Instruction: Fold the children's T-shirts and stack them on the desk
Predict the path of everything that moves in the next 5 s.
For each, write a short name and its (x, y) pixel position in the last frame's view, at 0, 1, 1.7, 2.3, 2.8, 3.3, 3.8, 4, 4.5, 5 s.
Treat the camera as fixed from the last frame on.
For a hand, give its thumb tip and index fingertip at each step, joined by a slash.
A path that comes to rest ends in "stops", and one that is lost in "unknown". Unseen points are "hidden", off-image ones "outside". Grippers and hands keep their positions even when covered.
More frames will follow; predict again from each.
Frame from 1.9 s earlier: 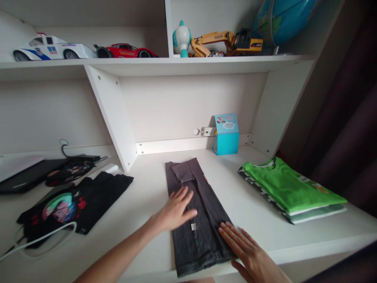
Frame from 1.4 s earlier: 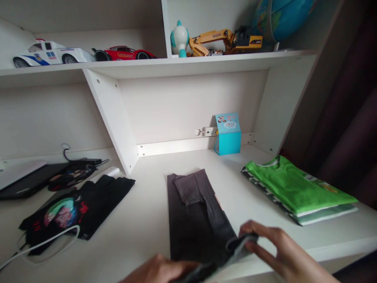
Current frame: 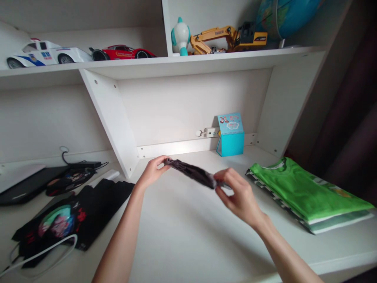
dark gray T-shirt with beige picture panels: (191, 173) (199, 211) (200, 204) (210, 209) (304, 188) (321, 190) (319, 193) (321, 198) (348, 213) (348, 213)
black T-shirt with white lettering: (108, 203) (108, 203) (108, 203) (108, 203) (108, 203) (108, 203) (98, 208) (97, 203) (162, 199) (170, 194)
left hand: (170, 167)/(172, 162) (191, 189)/(188, 178) (195, 204)/(188, 187) (186, 197)/(184, 191) (253, 181)/(251, 170) (269, 185)/(252, 167) (142, 186)/(138, 181) (126, 192)/(124, 192) (206, 211)/(210, 206) (152, 189)/(155, 185)
right hand: (218, 188)/(213, 185) (208, 210)/(207, 195) (203, 216)/(201, 191) (224, 200)/(223, 197) (303, 166)/(302, 160) (298, 169)/(299, 160) (282, 178)/(280, 174) (277, 175)/(272, 171) (216, 191)/(210, 181) (214, 197)/(211, 194)

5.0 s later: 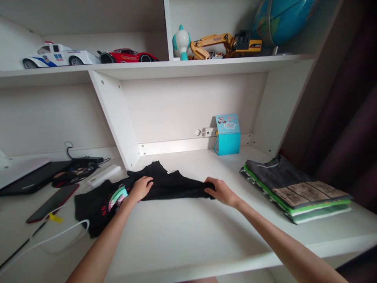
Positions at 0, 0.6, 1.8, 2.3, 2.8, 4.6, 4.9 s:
black T-shirt with white lettering: (168, 186) (213, 189) (264, 203) (257, 172) (199, 184) hidden hidden
left hand: (152, 182)/(154, 179) (203, 173)/(204, 152) (207, 193)/(208, 161) (190, 158)/(187, 167) (159, 107)/(161, 111) unknown
right hand: (208, 189)/(206, 187) (211, 159)/(205, 160) (284, 121)/(258, 112) unknown

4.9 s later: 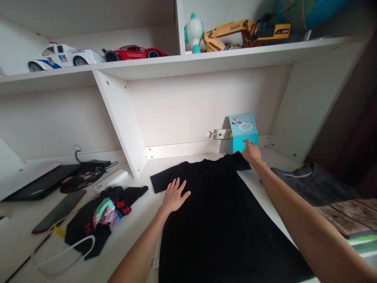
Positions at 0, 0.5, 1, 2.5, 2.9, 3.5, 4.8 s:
black T-shirt with white lettering: hidden (208, 221) (204, 221) (233, 224) (232, 220) (228, 222) (231, 220)
right hand: (238, 152)/(236, 147) (208, 187)/(212, 177) (210, 187)/(213, 176) (228, 273)/(214, 266) (230, 272)/(223, 265) (229, 197)/(223, 192) unknown

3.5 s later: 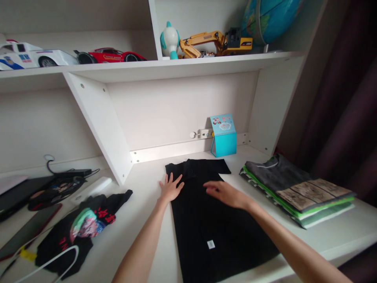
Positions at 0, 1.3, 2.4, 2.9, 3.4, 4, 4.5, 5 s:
black T-shirt with white lettering: (212, 216) (215, 214) (204, 220) (205, 215) (203, 210) (203, 209) (205, 215) (201, 221)
left hand: (183, 183)/(181, 175) (182, 183)/(179, 174) (176, 180)/(178, 173) stops

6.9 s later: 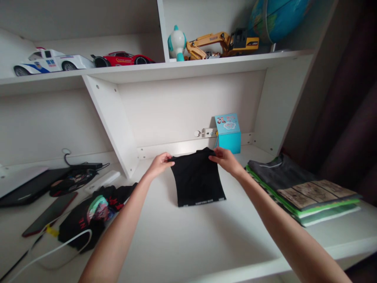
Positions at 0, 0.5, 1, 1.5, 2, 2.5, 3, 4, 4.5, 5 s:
black T-shirt with white lettering: (197, 178) (202, 202) (201, 214) (195, 207) (214, 207) (264, 194) (298, 182) (298, 185) stops
black T-shirt with colorful round print: (97, 211) (97, 211) (97, 211) (97, 211) (97, 211) (97, 211) (97, 211) (133, 191) (196, 204) (196, 205)
left hand: (176, 165)/(173, 161) (176, 185)/(181, 180) (181, 196)/(182, 188) (188, 191)/(186, 181) (198, 205)/(197, 196) (245, 198)/(236, 174) (271, 199)/(255, 175) (167, 162)/(171, 160) (165, 185)/(164, 176) (167, 174)/(171, 173)
right hand: (209, 159)/(212, 158) (219, 188)/(213, 189) (216, 228)/(212, 225) (197, 201)/(198, 186) (226, 195)/(228, 192) (269, 175)/(270, 168) (295, 165)/(299, 157) (212, 188)/(208, 170) (220, 178)/(218, 178) (220, 174)/(219, 173)

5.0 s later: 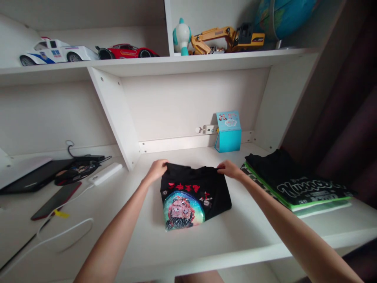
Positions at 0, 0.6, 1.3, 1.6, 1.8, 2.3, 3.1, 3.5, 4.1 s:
black T-shirt with colorful round print: (194, 197) (191, 154) (204, 199) (206, 201) (206, 203) (204, 201) (191, 206) (195, 191) (204, 155)
left hand: (168, 166)/(172, 166) (133, 103)/(137, 104) (182, 191)/(179, 192) (185, 187)/(185, 182) (195, 196)/(195, 188) (180, 185)/(181, 179) unknown
right hand: (219, 168)/(217, 167) (242, 110)/(244, 92) (219, 192)/(217, 180) (213, 188)/(212, 177) (214, 188)/(212, 177) (211, 189)/(212, 177) (258, 250)/(248, 232) unknown

